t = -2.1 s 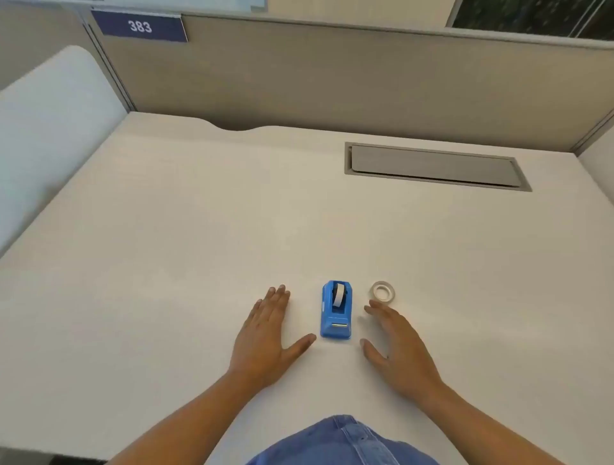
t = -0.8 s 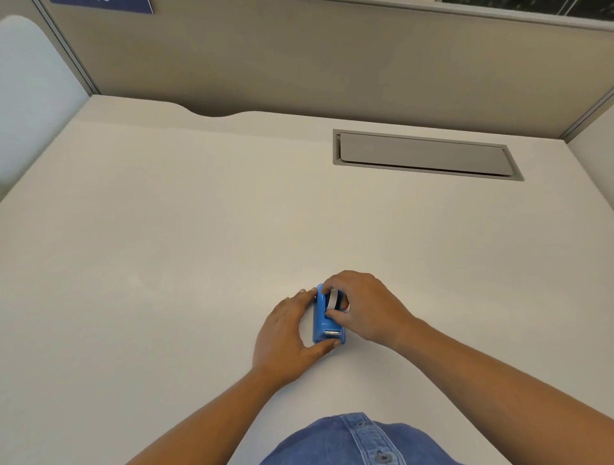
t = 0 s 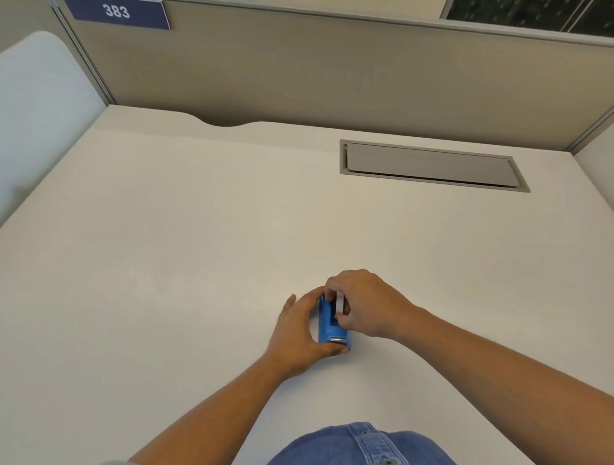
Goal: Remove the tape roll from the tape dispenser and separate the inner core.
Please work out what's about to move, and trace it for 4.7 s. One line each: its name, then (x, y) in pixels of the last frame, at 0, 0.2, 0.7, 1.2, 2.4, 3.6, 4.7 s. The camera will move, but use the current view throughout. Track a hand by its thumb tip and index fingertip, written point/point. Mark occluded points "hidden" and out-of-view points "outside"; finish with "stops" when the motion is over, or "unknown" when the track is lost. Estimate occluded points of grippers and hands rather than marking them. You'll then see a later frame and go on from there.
white tape roll: (340, 302) (340, 302) (341, 304) (342, 304) hidden (346, 319) (350, 351)
black inner core: hidden hidden hidden hidden hidden (338, 319) (346, 349)
left hand: (349, 346)/(329, 288) (350, 345)/(329, 288) (351, 345)/(329, 288) (350, 344)/(329, 289) (354, 344)/(337, 298) (340, 323)/(339, 314) (345, 359)/(344, 335)
right hand: (340, 314)/(329, 302) (340, 314)/(329, 302) (340, 314)/(328, 301) (340, 315)/(328, 302) (343, 320)/(334, 308) (339, 338)/(339, 302) (350, 375)/(350, 336)

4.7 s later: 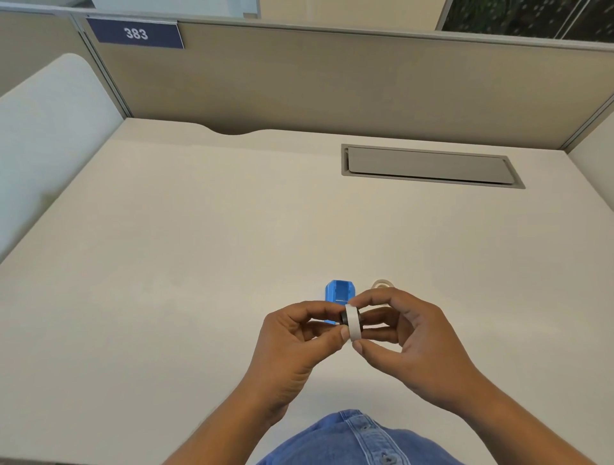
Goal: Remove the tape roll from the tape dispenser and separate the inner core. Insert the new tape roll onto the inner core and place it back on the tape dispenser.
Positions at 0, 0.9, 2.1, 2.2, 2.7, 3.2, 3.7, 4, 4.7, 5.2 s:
white tape roll: (353, 322) (387, 310) (381, 314) (381, 315) (381, 315) (381, 315) (381, 315) (381, 315) hidden hidden
black inner core: (349, 319) (342, 307) (344, 303) (342, 303) (345, 298) (345, 298) (343, 298) (341, 300) (340, 310) (342, 311)
clear beige tape roll: (383, 287) (383, 287) (383, 287) (383, 287) (383, 287) (384, 288) (385, 286) (383, 281) (369, 301) (356, 306)
left hand: (348, 328)/(347, 307) (340, 317)/(335, 294) (341, 313)/(338, 292) (339, 312)/(337, 292) (342, 304)/(343, 289) (341, 304)/(342, 289) (340, 304)/(339, 289) (338, 304)/(338, 290) (336, 316)/(337, 299) (338, 321)/(338, 300)
right hand: (353, 343)/(352, 306) (381, 322)/(388, 297) (371, 324)/(387, 307) (377, 316)/(388, 302) (395, 305)/(381, 275) (387, 300)/(382, 276) (383, 298)/(382, 279) (379, 292)/(378, 269) (366, 308)/(364, 284) (354, 312)/(350, 293)

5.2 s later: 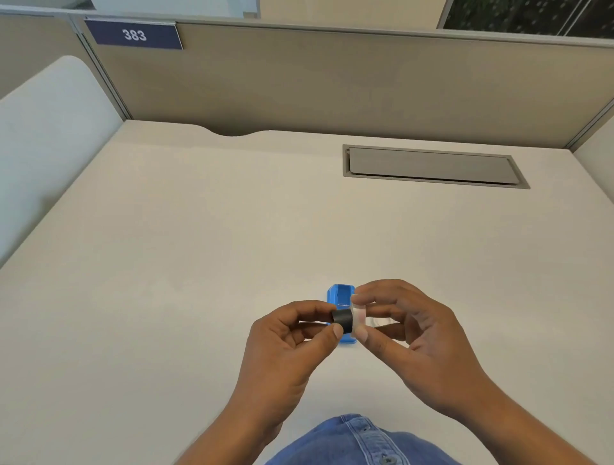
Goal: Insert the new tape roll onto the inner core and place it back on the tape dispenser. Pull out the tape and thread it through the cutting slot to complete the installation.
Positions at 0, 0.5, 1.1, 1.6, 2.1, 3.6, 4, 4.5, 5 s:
black inner core: (343, 320) (345, 314) (340, 312) (348, 317) (351, 317) (343, 296) stops
clear beige tape roll: (359, 318) (352, 319) (347, 314) (355, 318) (358, 316) (347, 296) stops
left hand: (340, 331)/(340, 309) (345, 326)/(345, 304) (343, 324)/(342, 300) (348, 329)/(343, 309) (342, 320)/(348, 313) (335, 291)/(337, 287) (332, 297)/(331, 281) (354, 333)/(336, 276) (353, 335)/(337, 280)
right hand: (356, 322)/(352, 302) (350, 329)/(346, 299) (363, 315)/(360, 297) (361, 320)/(358, 315) (367, 316)/(363, 318) (355, 297)/(351, 294) (355, 302)/(353, 291) (344, 306)/(337, 281) (350, 302)/(335, 288)

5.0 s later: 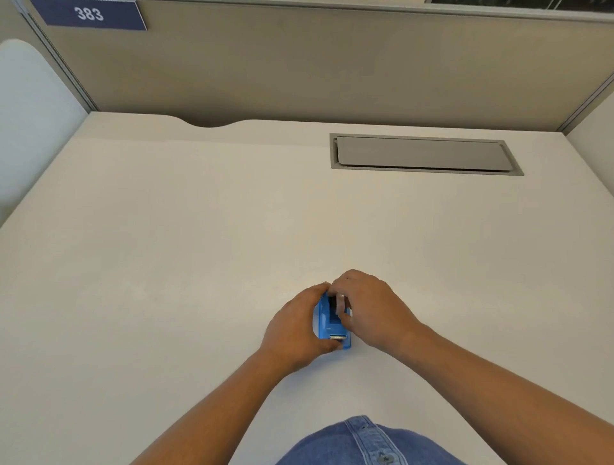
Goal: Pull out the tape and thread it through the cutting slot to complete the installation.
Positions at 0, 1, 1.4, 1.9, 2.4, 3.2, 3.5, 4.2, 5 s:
left hand: (347, 342)/(329, 284) (347, 341)/(326, 282) (348, 342)/(326, 282) (349, 342)/(331, 285) (347, 343)/(331, 284) (346, 345)/(332, 288) (336, 351)/(330, 285) (335, 349)/(329, 285) (335, 345)/(327, 283)
right hand: (343, 308)/(326, 294) (343, 309)/(339, 292) (343, 310)/(338, 295) (342, 326)/(337, 293) (348, 301)/(337, 292) (341, 294)/(344, 302) (350, 292)/(348, 302) (346, 302)/(343, 311) (341, 335)/(342, 345)

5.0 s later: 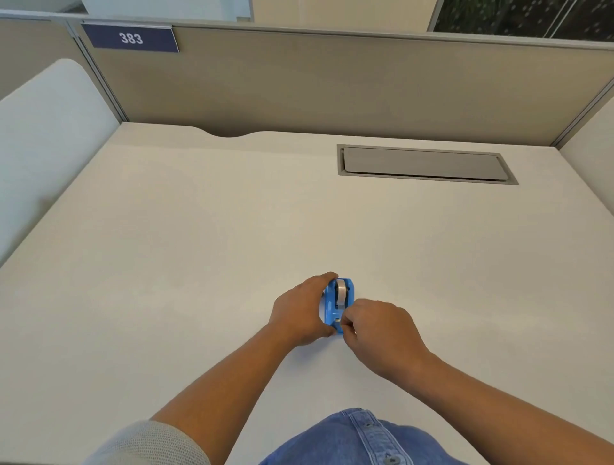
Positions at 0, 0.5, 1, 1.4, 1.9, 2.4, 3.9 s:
left hand: (340, 329)/(333, 273) (342, 330)/(333, 273) (343, 329)/(333, 273) (344, 328)/(333, 273) (338, 331)/(333, 272) (339, 331)/(332, 272) (330, 342)/(315, 271)
right hand: (345, 315)/(346, 325) (341, 324)/(341, 329) (347, 341)/(350, 341) (345, 343)/(346, 341) (356, 331)/(350, 321) (337, 322)/(354, 326) (350, 341)/(355, 321)

